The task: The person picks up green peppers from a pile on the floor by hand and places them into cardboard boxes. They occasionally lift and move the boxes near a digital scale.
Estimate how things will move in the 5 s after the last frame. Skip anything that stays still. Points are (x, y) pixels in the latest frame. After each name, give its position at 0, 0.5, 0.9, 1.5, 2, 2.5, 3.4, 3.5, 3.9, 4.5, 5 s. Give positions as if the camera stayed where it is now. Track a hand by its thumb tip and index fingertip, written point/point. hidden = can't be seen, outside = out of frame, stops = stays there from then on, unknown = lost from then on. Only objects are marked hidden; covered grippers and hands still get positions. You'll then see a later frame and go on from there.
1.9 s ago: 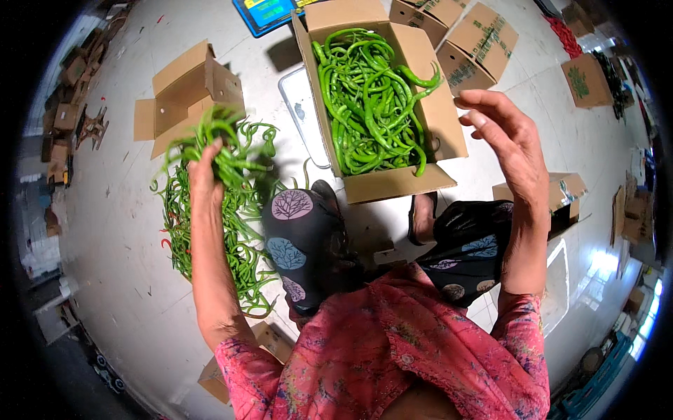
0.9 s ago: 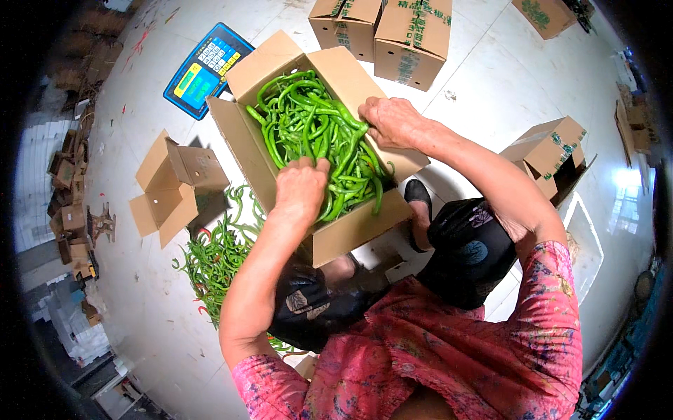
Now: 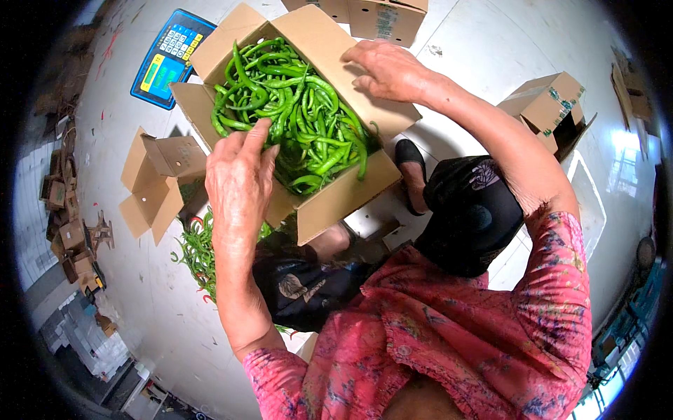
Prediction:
open cardboard box of green peppers: (292, 121) (303, 117) (311, 126) (296, 131) stops
left hand: (263, 151)/(255, 122) (247, 161)/(248, 154) (242, 163)/(240, 148) (222, 172)/(208, 152) (345, 195)/(344, 186) (289, 190)/(275, 150) (276, 73)/(267, 61) (277, 74)/(270, 66) (252, 67)/(250, 66) (278, 68)/(273, 58) (236, 80)/(237, 83)
right hand: (359, 82)/(351, 59) (390, 90)/(397, 88) (396, 101)/(395, 100) (371, 114)/(381, 115) (367, 197)/(361, 171) (380, 262)/(375, 253) (368, 258)/(367, 252) (372, 259)/(371, 254) (380, 264)/(366, 253) (383, 267)/(369, 252) (385, 268)/(370, 254)

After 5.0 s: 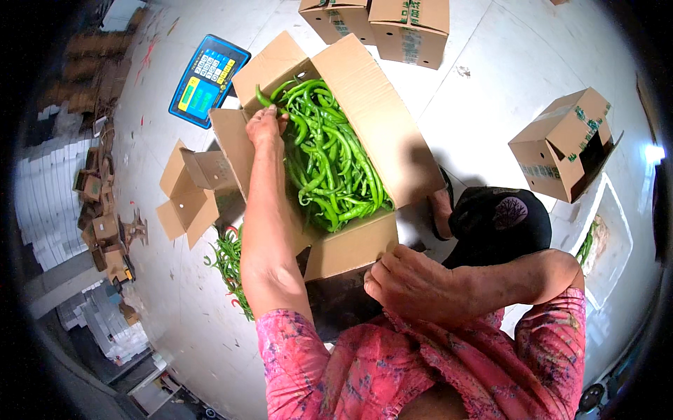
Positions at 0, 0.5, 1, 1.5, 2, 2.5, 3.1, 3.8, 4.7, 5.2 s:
curled green pepper: (266, 102) (280, 142) (275, 115) hidden hidden hidden hidden hidden hidden hidden
small curled green pepper: hidden hidden hidden hidden (252, 116) (270, 125) (279, 158) hidden hidden hidden
hooked green pepper: hidden hidden hidden hidden hidden hidden hidden hidden (283, 130) (318, 121)
left hand: (272, 105)/(272, 108) (274, 111)/(269, 116) (275, 103)/(268, 104) (278, 106)/(271, 104) (242, 108)/(236, 99) (269, 116)/(263, 108) (268, 132)/(266, 119) (286, 130)/(283, 119) (269, 187)/(275, 176) (318, 149)/(315, 143)

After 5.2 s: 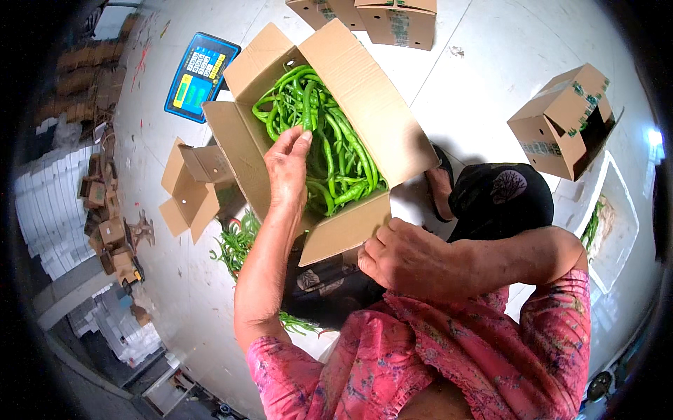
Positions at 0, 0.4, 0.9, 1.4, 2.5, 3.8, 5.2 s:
hooked green pepper: (307, 105) (338, 116) (337, 126) hidden hidden hidden hidden
long green pepper: hidden hidden hidden hidden (328, 133) (300, 111) (368, 137)
left hand: (307, 133)/(305, 127) (345, 132)/(342, 137) (334, 157)/(323, 142) (312, 127)/(302, 118) (333, 218)/(338, 192) (310, 134)/(314, 140) (296, 204)/(286, 181)
right hand: (386, 267)/(380, 258) (389, 269)/(387, 264) (379, 263)/(378, 261) (382, 268)/(378, 260) (339, 201)/(334, 178) (372, 154)/(352, 144) (344, 149)/(330, 145)

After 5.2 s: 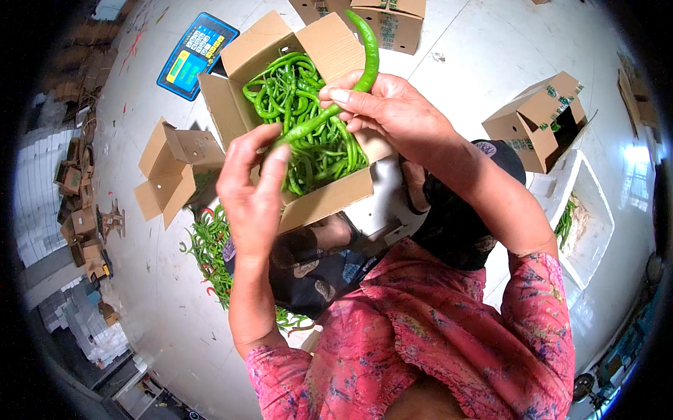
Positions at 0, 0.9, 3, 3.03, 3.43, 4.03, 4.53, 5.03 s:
long green pepper: (357, 92) (313, 117) hidden hidden hidden hidden hidden hidden
left hand: (284, 151)/(276, 130) (303, 175)/(309, 164) (335, 111)/(324, 101) (336, 111)/(325, 100) (334, 113)/(327, 105) (329, 118)/(322, 106) (338, 116)/(328, 105) (339, 123)/(332, 113)
right hand: (337, 96)/(322, 99) (321, 106)/(297, 112) (381, 101)/(362, 93) (383, 102)/(365, 94) (372, 111)/(360, 102) (374, 204)/(367, 198) (370, 208)/(364, 202) (354, 213)/(363, 198)

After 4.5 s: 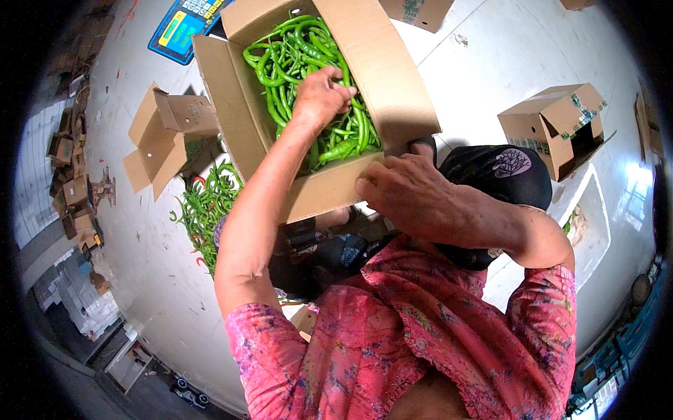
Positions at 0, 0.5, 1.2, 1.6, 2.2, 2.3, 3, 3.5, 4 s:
left hand: (352, 90)/(341, 77) (353, 98)/(346, 86) (341, 85)/(338, 73) (339, 89)/(341, 77) (341, 95)/(336, 83) (312, 87)/(307, 77) (254, 61)/(248, 50) (264, 66)/(269, 49) (273, 73)/(271, 65)
right hand: (384, 202)/(378, 195) (365, 206)/(376, 189) (343, 154)/(361, 142) (343, 150)/(361, 136) (347, 163)/(354, 153) (347, 163)/(353, 154) (357, 194)/(351, 180) (360, 204)/(350, 184) (362, 212)/(352, 192)

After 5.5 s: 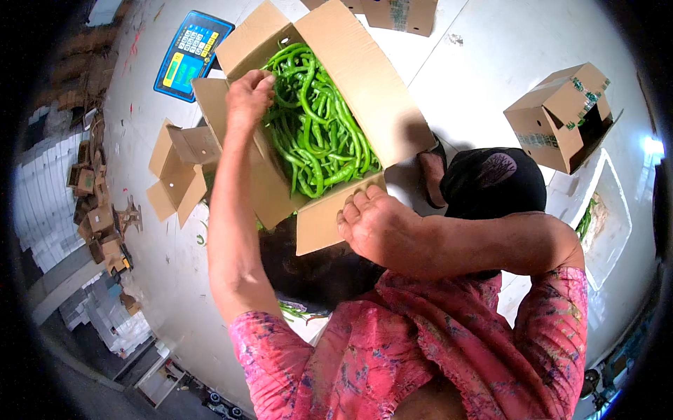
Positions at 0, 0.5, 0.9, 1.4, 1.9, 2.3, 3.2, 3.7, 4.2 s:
left hand: (279, 80)/(275, 78) (266, 158)/(279, 153) (272, 148)/(277, 146) (263, 160)/(274, 154) (261, 153)/(267, 149) (273, 159)/(273, 157) (271, 141)/(275, 137) (303, 148)/(293, 150) (287, 161)/(287, 152)
right hand: (366, 235)/(357, 218) (372, 239)/(363, 222) (371, 240)/(362, 222) (372, 243)/(362, 225) (371, 243)/(361, 226) (370, 243)/(364, 226) (372, 247)/(361, 228) stops

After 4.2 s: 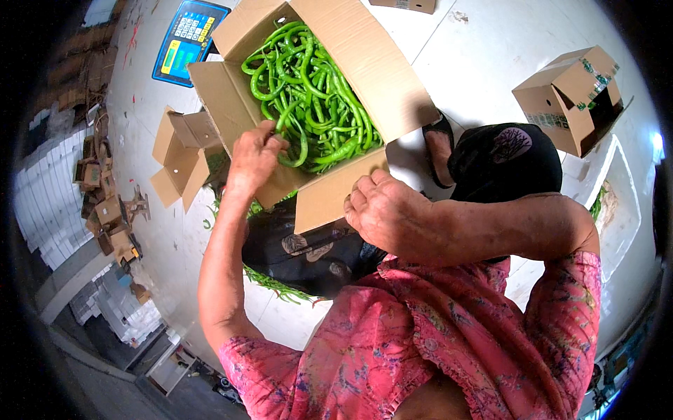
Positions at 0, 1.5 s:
left hand: (283, 141)/(284, 132) (298, 72)/(290, 59)

